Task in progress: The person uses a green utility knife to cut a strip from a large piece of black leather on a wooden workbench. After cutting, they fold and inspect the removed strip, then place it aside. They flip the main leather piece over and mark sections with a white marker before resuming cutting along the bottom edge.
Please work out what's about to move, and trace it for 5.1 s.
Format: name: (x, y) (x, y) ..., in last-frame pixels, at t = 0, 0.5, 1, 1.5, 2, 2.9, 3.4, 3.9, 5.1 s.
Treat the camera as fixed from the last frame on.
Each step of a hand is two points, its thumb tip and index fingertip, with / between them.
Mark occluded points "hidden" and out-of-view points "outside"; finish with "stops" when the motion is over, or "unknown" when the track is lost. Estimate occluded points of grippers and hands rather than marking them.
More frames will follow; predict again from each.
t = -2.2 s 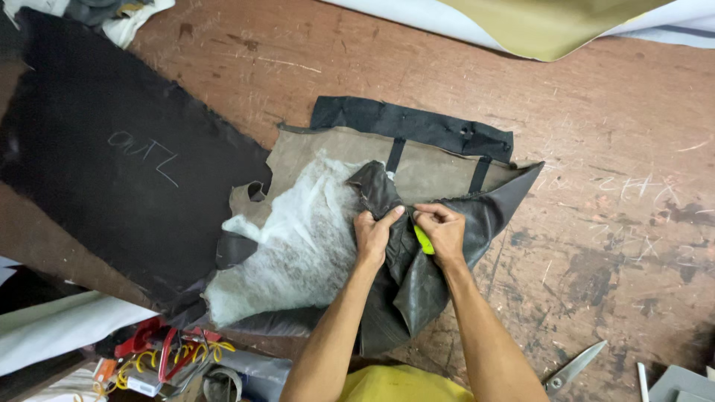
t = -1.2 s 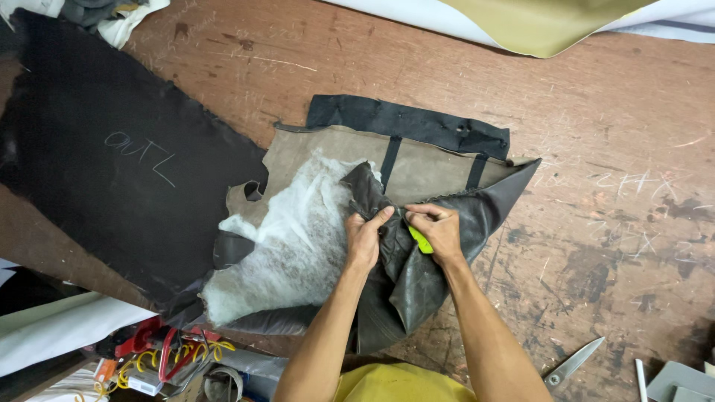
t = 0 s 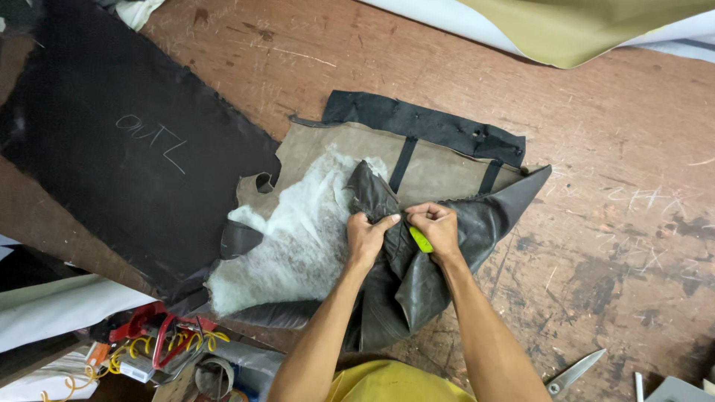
green utility knife: (419, 238) (421, 236) (423, 229) (408, 247) (420, 248) (403, 259) (402, 263) (401, 264) (486, 327)
left hand: (398, 215)/(388, 220) (392, 217)/(388, 215) (386, 215)/(381, 209) (399, 231)/(388, 222) (394, 231)/(381, 227) (390, 238)/(381, 235) (384, 239)/(380, 238) (378, 242)/(376, 242) (364, 233)/(350, 217)
right hand: (409, 215)/(406, 210) (409, 215)/(405, 210) (414, 209)/(408, 204) (411, 218)/(412, 209) (422, 223)/(422, 214) (402, 234)/(401, 228) (398, 237)/(396, 231) (394, 241)/(392, 234) (481, 308)/(476, 294)

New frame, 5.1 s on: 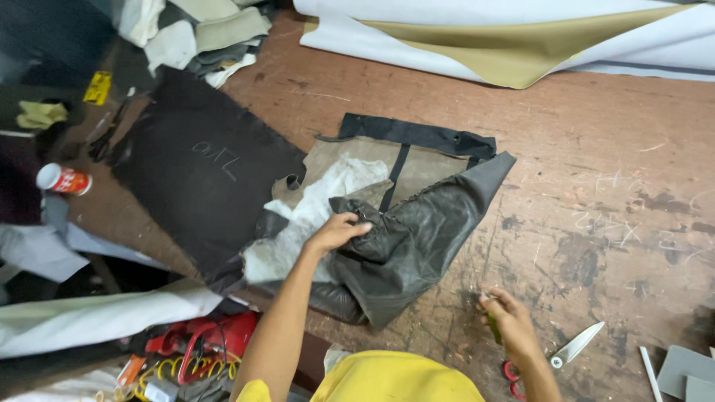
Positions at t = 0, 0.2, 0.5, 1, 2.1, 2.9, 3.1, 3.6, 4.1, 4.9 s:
green utility knife: (492, 322) (479, 324) (470, 311) (414, 316) (417, 318) (414, 318) (413, 319) (412, 316) (413, 316) (426, 319)
left hand: (372, 226)/(362, 218) (360, 249)/(352, 228) (357, 239)/(350, 233) (354, 251)/(353, 245) (358, 268)/(358, 267) (353, 267)/(354, 266) (353, 267)/(354, 267) (352, 266)/(353, 266) (353, 265)/(354, 266) (362, 264)/(363, 262)
right hand: (484, 300)/(480, 292) (468, 302)/(465, 291) (461, 292)/(456, 279) (411, 298)/(411, 283) (417, 301)/(416, 291) (414, 302)/(414, 292) (413, 301)/(413, 291) (412, 299)/(412, 289) (412, 299)/(413, 289) (427, 298)/(426, 288)

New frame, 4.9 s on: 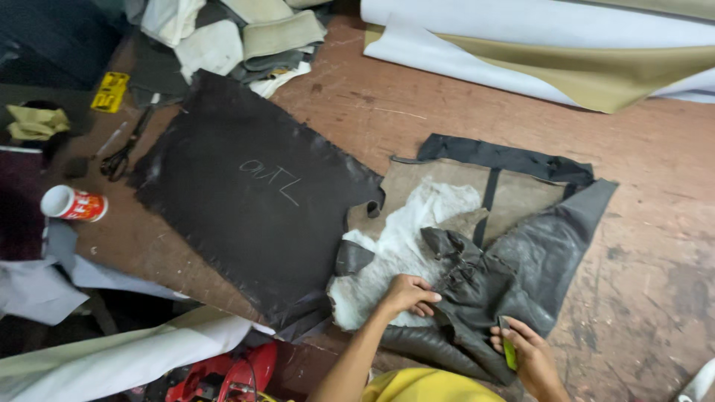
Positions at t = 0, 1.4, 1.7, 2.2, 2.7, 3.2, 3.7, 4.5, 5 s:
green utility knife: (508, 351) (488, 269) (484, 282) (481, 288) (481, 292) (479, 294) (476, 297) (468, 296) (465, 299)
left hand: (442, 295)/(436, 291) (471, 261)/(469, 254) (469, 263)/(465, 253) (468, 264)/(464, 258) (462, 267)/(457, 259) (458, 267)/(453, 258) (454, 265)/(449, 255) (453, 278)/(448, 265) (450, 280)/(445, 269)
right hand: (508, 328)/(501, 316) (492, 251)/(492, 242) (482, 258)/(481, 251) (477, 265)/(476, 258) (475, 269)/(473, 262) (472, 273)/(470, 264) (470, 270)/(467, 263) (467, 271)/(466, 263) (460, 277)/(458, 269)

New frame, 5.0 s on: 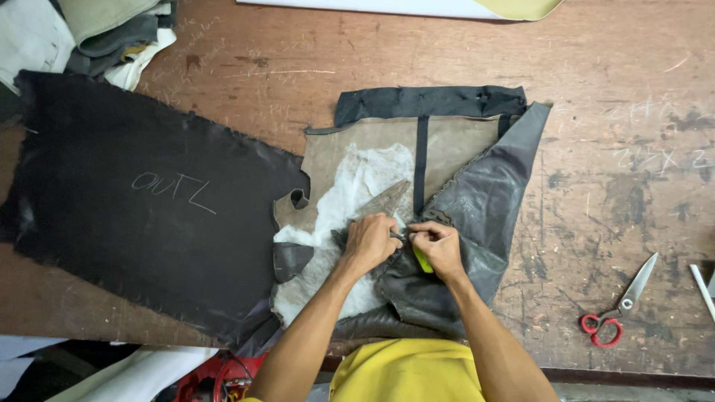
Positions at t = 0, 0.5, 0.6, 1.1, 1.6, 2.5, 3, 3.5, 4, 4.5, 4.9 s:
green utility knife: (421, 257) (423, 259) (423, 260) (421, 257) (415, 268) (410, 266) (412, 260) (414, 262) (406, 275) stops
left hand: (401, 245)/(394, 236) (396, 249)/(387, 239) (397, 248)/(387, 237) (388, 250)/(388, 230) (390, 248)/(386, 242) (384, 256)/(375, 249) (387, 257)/(386, 233) (386, 259)/(382, 243) (384, 256)/(378, 252) (381, 258)/(374, 250) (379, 261)/(373, 253)
right hand: (413, 236)/(410, 228) (413, 238)/(409, 231) (412, 239)/(409, 233) (412, 238)/(408, 230) (405, 245)/(403, 236) (401, 247)/(397, 239) (404, 239)/(402, 230) (405, 241)/(403, 231) (396, 249)/(395, 243) (394, 251)/(392, 245) (393, 254)/(390, 246)

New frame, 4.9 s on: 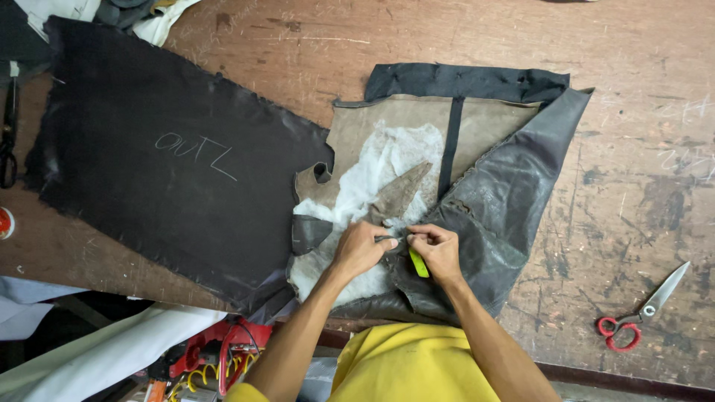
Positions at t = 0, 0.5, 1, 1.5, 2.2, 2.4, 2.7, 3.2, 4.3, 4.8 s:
green utility knife: (418, 261) (427, 253) (415, 266) (412, 267) (412, 268) (415, 269) (407, 269) (409, 275) stops
left hand: (396, 244)/(390, 235) (392, 241)/(409, 226) (396, 246)/(393, 241) (393, 247)/(390, 242) (387, 250)/(384, 246) (387, 251)/(383, 245) (382, 253)/(378, 247) (387, 257)/(384, 246) (380, 262)/(374, 258) (376, 263)/(371, 258)
right hand: (409, 238)/(408, 230) (423, 227)/(420, 219) (408, 235)/(407, 229) (404, 242)/(403, 236) (402, 245)/(399, 238) (403, 247)/(399, 239) (398, 246)/(395, 238) (401, 248)/(399, 240) (397, 253)/(393, 246) (395, 255)/(391, 248)

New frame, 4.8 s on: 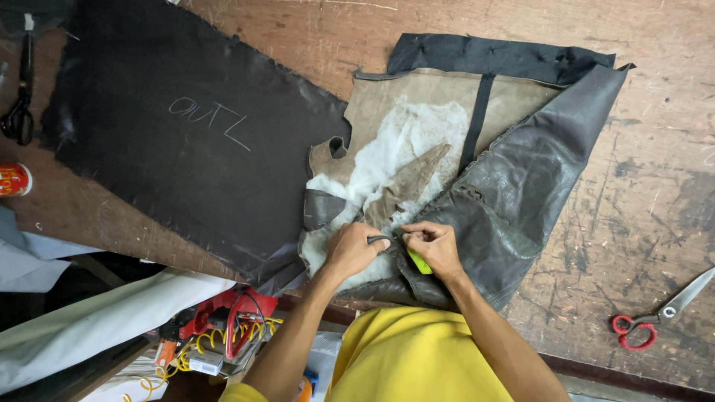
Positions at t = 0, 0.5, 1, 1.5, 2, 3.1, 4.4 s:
green utility knife: (418, 259) (422, 262) (419, 268) (419, 269) stops
right hand: (407, 237)/(403, 230) (412, 236)/(410, 228) (406, 243)/(402, 237) (407, 246)/(403, 239) (406, 246)/(401, 240) (403, 249)/(399, 242) (400, 251)/(396, 245)

